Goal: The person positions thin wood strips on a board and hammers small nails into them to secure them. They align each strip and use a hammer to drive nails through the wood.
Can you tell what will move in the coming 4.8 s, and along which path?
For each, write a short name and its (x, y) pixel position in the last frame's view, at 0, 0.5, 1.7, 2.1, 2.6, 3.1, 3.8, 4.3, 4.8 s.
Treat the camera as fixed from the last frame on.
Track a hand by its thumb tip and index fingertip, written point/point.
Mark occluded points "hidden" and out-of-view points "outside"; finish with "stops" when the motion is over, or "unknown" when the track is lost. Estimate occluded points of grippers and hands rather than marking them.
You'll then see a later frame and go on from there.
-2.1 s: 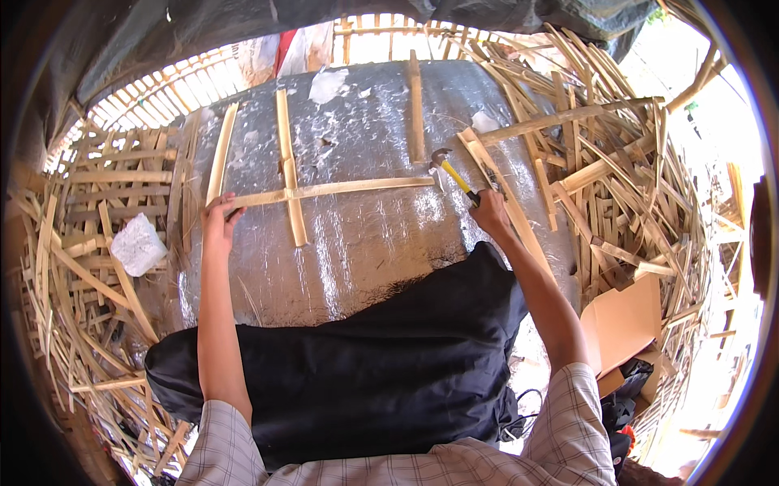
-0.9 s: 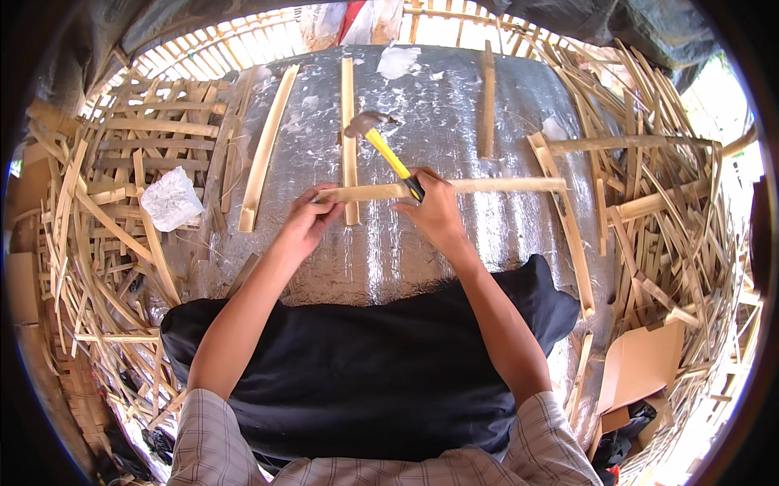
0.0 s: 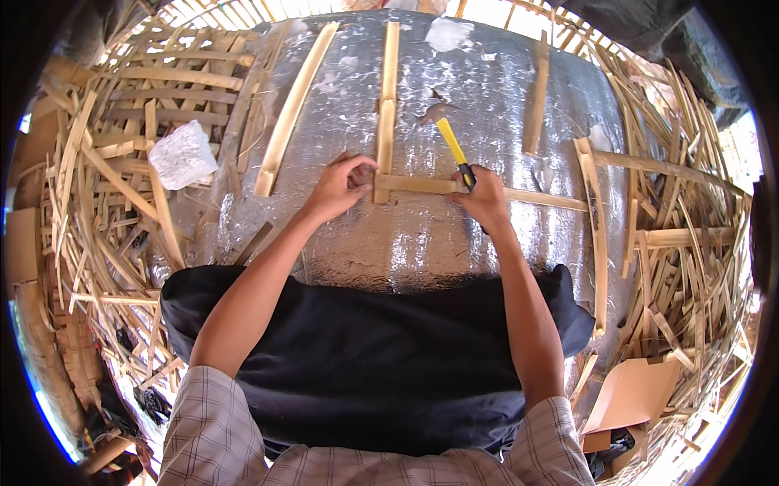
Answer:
yellow-handled claw hammer: (452, 143) (448, 148) (421, 210) (421, 206) (429, 201) (419, 209) (416, 210) (421, 203) (433, 203)
left hand: (369, 190)/(375, 171) (379, 198)/(381, 181) (379, 194)/(376, 186) (381, 193)/(378, 183) (379, 193)/(379, 182) (379, 195)/(378, 184) (379, 194)/(379, 184) (379, 191)/(379, 180) (385, 188)/(383, 176)
right hand: (448, 198)/(459, 181) (450, 200)/(460, 183) (437, 243)/(448, 241) (435, 239)/(445, 235) (437, 235)/(449, 234) (432, 240)/(442, 234) (433, 240)/(441, 234) (435, 236)/(444, 232) (447, 237)/(458, 231)

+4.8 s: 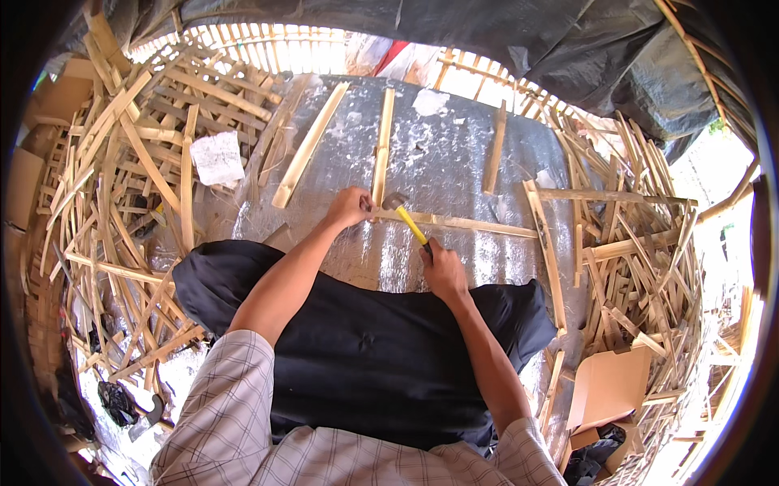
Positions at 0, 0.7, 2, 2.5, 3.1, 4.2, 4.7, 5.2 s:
yellow-handled claw hammer: (411, 225) (406, 222) (420, 181) (451, 172) (443, 184) (424, 193) (418, 192) (416, 191)
long thin bamboo strip: (455, 222) (451, 223) (430, 236) (440, 239) (439, 238) (454, 224) stops
left hand: (371, 218)/(370, 208) (362, 216)/(362, 206) (339, 223)/(344, 211) (340, 206)/(343, 195) (358, 211)/(361, 202) (370, 216)/(369, 204) (368, 213)/(368, 203) (366, 211)/(365, 201)
right hand: (423, 251)/(431, 248) (417, 247)/(424, 244) (425, 216)/(429, 216) (447, 204)/(447, 206) (440, 209)/(445, 215) (431, 225)/(440, 217) stops

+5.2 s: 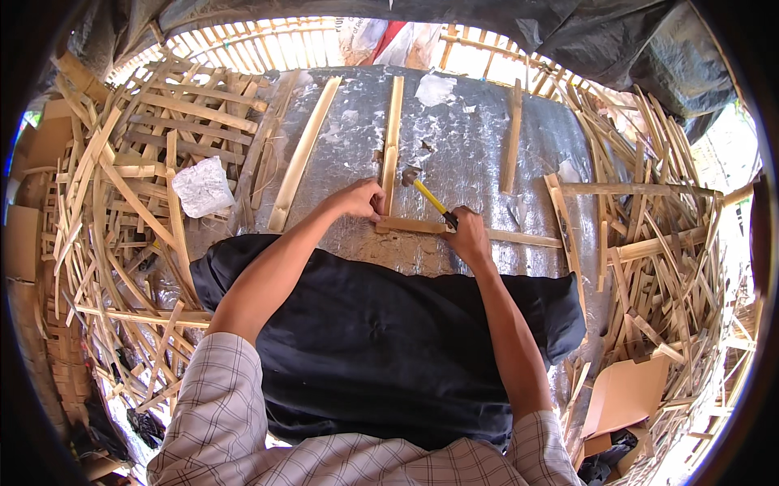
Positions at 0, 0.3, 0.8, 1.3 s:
yellow-handled claw hammer: (430, 197) (432, 199) (436, 194) (431, 223)
right hand: (444, 231)/(453, 221) (444, 234)/(454, 224) (444, 225)/(454, 227) (441, 247)/(453, 244)

